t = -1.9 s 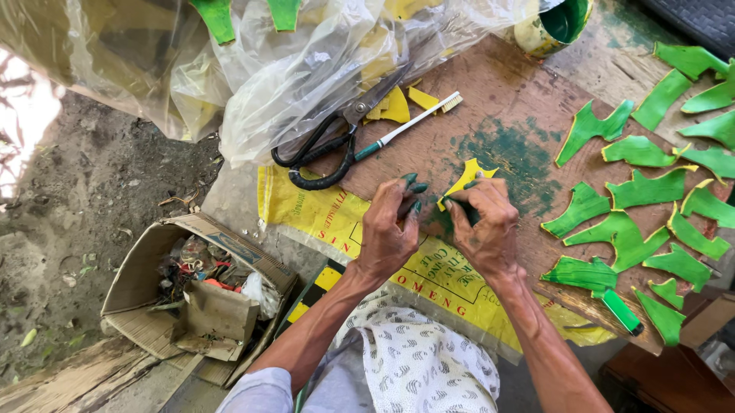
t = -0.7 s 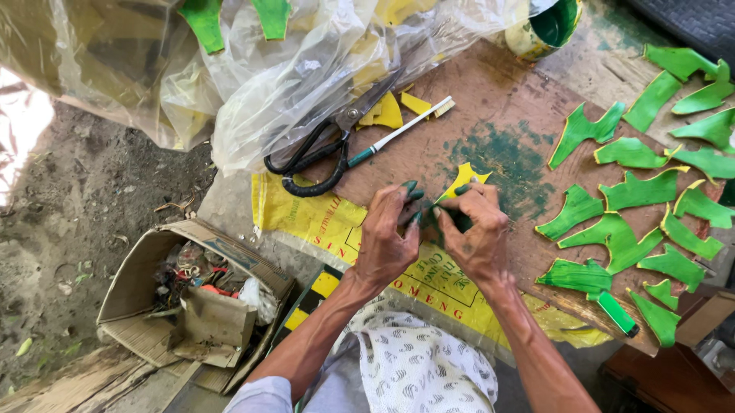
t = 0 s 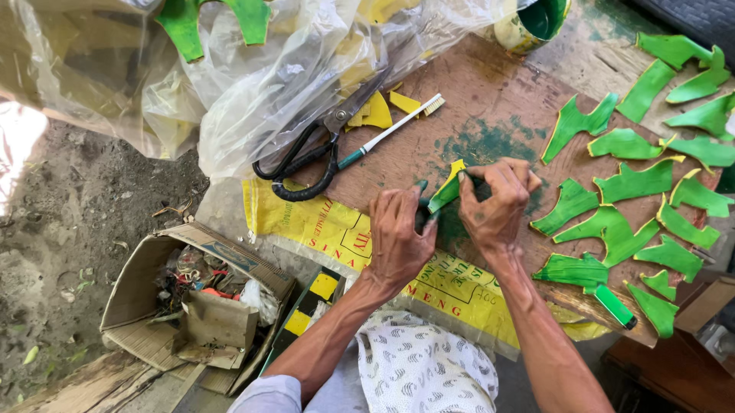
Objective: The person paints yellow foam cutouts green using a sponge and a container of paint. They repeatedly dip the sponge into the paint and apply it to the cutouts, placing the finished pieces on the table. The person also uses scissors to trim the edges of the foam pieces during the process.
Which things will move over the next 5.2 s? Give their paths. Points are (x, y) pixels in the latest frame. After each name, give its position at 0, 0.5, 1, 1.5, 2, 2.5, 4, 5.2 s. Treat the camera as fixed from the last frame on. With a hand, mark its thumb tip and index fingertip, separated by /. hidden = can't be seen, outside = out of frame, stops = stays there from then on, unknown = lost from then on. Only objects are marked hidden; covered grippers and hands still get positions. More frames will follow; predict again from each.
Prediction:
small Y-shaped foam cutout: (449, 187) (456, 187) (451, 189) (462, 196) (462, 196) (461, 180) stops
green paint-soaked sponge: (478, 187) (499, 182) (469, 204) (504, 182) (498, 173) (459, 214) (456, 217) (484, 198)
right hand: (458, 185)/(466, 183) (478, 179)/(489, 178) (469, 187)/(476, 188) (480, 169)/(488, 165) (481, 172)/(491, 175) (442, 208)/(447, 200) (452, 202)/(460, 197) (469, 188)/(478, 186)

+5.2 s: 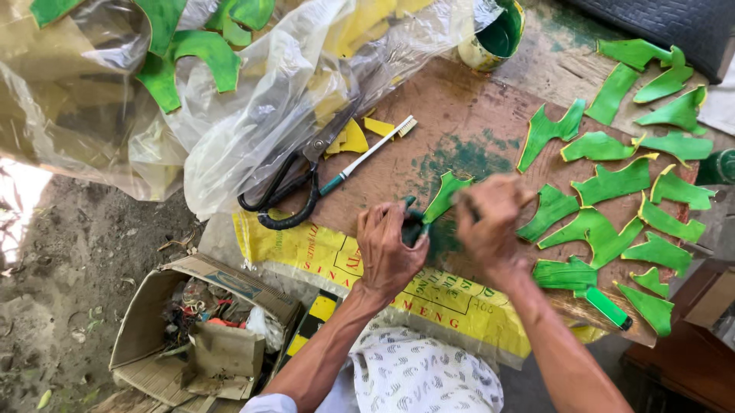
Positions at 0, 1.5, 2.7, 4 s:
small Y-shaped foam cutout: (446, 194) (452, 194) (576, 96) (585, 80)
green paint-soaked sponge: (469, 208) (499, 158) (569, 226) (534, 211)
clear plastic bag of yellow foam pieces: (296, 101) (296, 101) (296, 101) (298, 56)
left hand: (424, 230)/(410, 202) (423, 232)/(408, 205) (547, 117)/(554, 79) (335, 62)/(351, 45)
right hand: (454, 199)/(462, 196) (486, 150)/(493, 152) (566, 225)/(579, 225) (536, 210)/(542, 206)

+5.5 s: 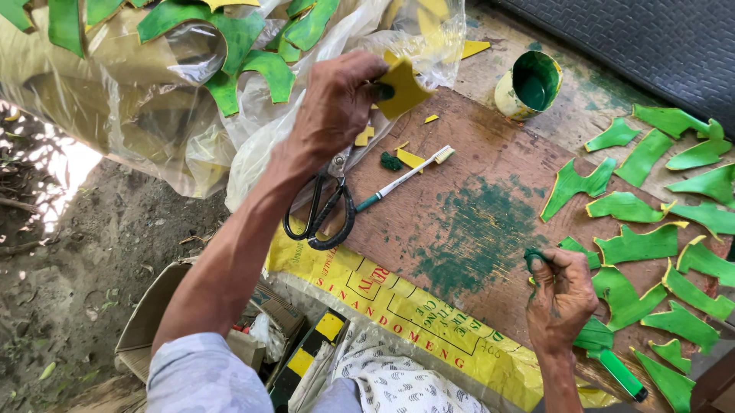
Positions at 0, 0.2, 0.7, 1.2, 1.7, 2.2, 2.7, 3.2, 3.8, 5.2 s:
broad four-cornered foam cutout: (401, 87) (449, 241) (448, 229) (438, 223) (432, 239) (424, 242) stops
green paint-soaked sponge: (534, 257) (532, 256) (474, 204) (465, 200) (472, 255) (470, 218) (457, 216) stops
white and teal toothbrush: (402, 179) (402, 179) (402, 179) (402, 179) (402, 179) (429, 153) (403, 248) (408, 241) (397, 239) (398, 264)
left hand: (380, 93)/(396, 95) (433, 229)/(454, 216) (446, 295)/(445, 247) (458, 287)/(457, 238) (406, 245)/(415, 225) (419, 160)/(417, 158) (394, 252)/(401, 252) (396, 237)/(397, 244) (388, 241)/(385, 247) (389, 263)/(388, 266)
right hand: (535, 258)/(545, 254) (531, 255)/(539, 251) (477, 202)/(478, 197) (472, 197)/(470, 194) (475, 255)/(477, 249) (473, 214)/(474, 211) (458, 214)/(460, 210) stops

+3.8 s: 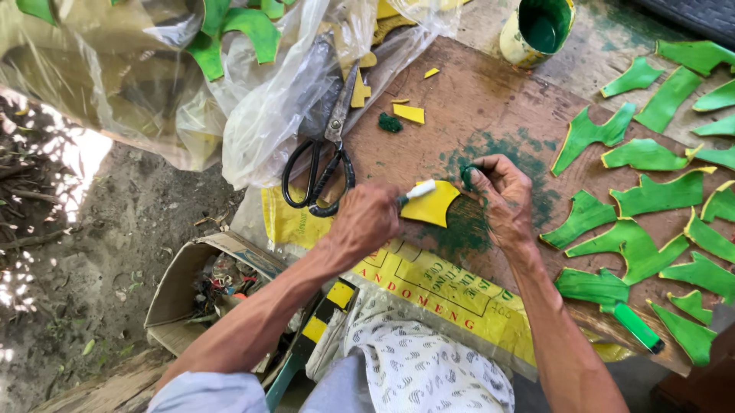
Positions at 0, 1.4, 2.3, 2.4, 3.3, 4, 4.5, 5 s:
broad four-cornered foam cutout: (431, 203) (431, 203) (431, 203) (431, 203) (478, 221) (440, 197) stops
green paint-soaked sponge: (469, 176) (466, 175) (469, 177) (472, 177) (557, 191) (498, 201) (445, 218) (462, 214)
white and teal toothbrush: (401, 201) (403, 227) (374, 169) (354, 166) (353, 157) stops
left hand: (391, 203)/(389, 210) (393, 226)/(393, 230) (368, 179)/(367, 179) (370, 169)/(375, 162) (466, 185)/(469, 181) (408, 226)/(411, 204) (404, 223)/(409, 202) (424, 189)/(421, 185)
right hand: (472, 172)/(472, 169) (467, 171)/(470, 168) (474, 173)/(475, 170) (477, 173)/(478, 168) (562, 187)/(569, 183) (497, 200)/(504, 190) (436, 219)/(442, 209) (457, 215)/(462, 206)

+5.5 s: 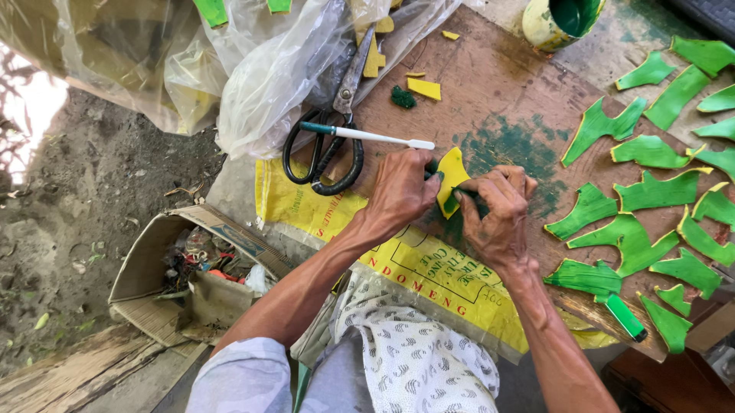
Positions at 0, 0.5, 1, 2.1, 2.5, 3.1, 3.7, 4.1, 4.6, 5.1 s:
broad four-cornered foam cutout: (451, 181) (457, 181) (457, 183) (450, 190) (464, 191) (466, 185) (475, 190) stops
green paint-soaked sponge: (466, 197) (469, 209) (500, 183) (509, 176) (498, 210) (467, 212) (503, 172) (505, 169) (502, 173) (522, 174)
left hand: (438, 178)/(433, 172) (441, 178)/(432, 171) (438, 179)/(430, 171) (434, 179)/(439, 170) (436, 210)/(441, 183) (438, 215)/(437, 198) (445, 213)/(467, 193) (448, 215)/(475, 190) (442, 218)/(472, 190) (456, 218)/(481, 186)
right hand: (458, 197)/(465, 192) (460, 207)/(467, 203) (484, 171)/(494, 171) (505, 170)/(512, 168) (492, 208)/(502, 204) (456, 206)/(463, 203) (508, 171)/(510, 167) (508, 168)/(510, 162) (507, 172)/(509, 166) (523, 173)/(524, 166)

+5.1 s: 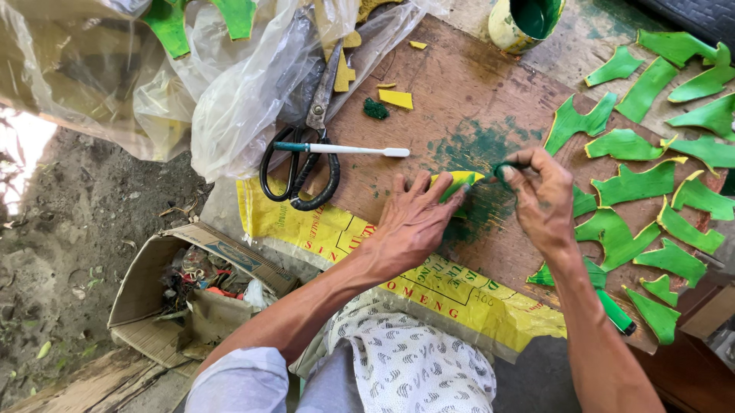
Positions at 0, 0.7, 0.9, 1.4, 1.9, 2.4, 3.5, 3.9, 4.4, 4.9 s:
broad four-cornered foam cutout: (457, 187) (447, 191) (447, 192) (444, 193) (439, 192) (435, 193) (458, 190) (457, 193) (452, 195) (461, 220)
green paint-soaked sponge: (503, 172) (467, 197) (478, 187) (471, 195) (449, 202) (446, 199) (500, 172) (513, 189) (471, 217) (493, 221)
left hand: (440, 220)/(462, 187) (415, 216)/(420, 190) (418, 218)/(420, 197) (422, 219)/(415, 205) (425, 219)/(412, 205) (424, 220)/(417, 203) (420, 225)/(427, 195) (428, 226)/(442, 175) (438, 232)/(440, 180) (426, 223)/(469, 178)
right hand: (504, 170)/(505, 164) (461, 193)/(464, 189) (464, 186)/(469, 183) (459, 190)/(466, 187) (439, 196)/(442, 195) (437, 193)/(441, 190) (487, 159)/(495, 159) (512, 182)/(518, 182) (461, 214)/(468, 207) (489, 219)/(497, 216)

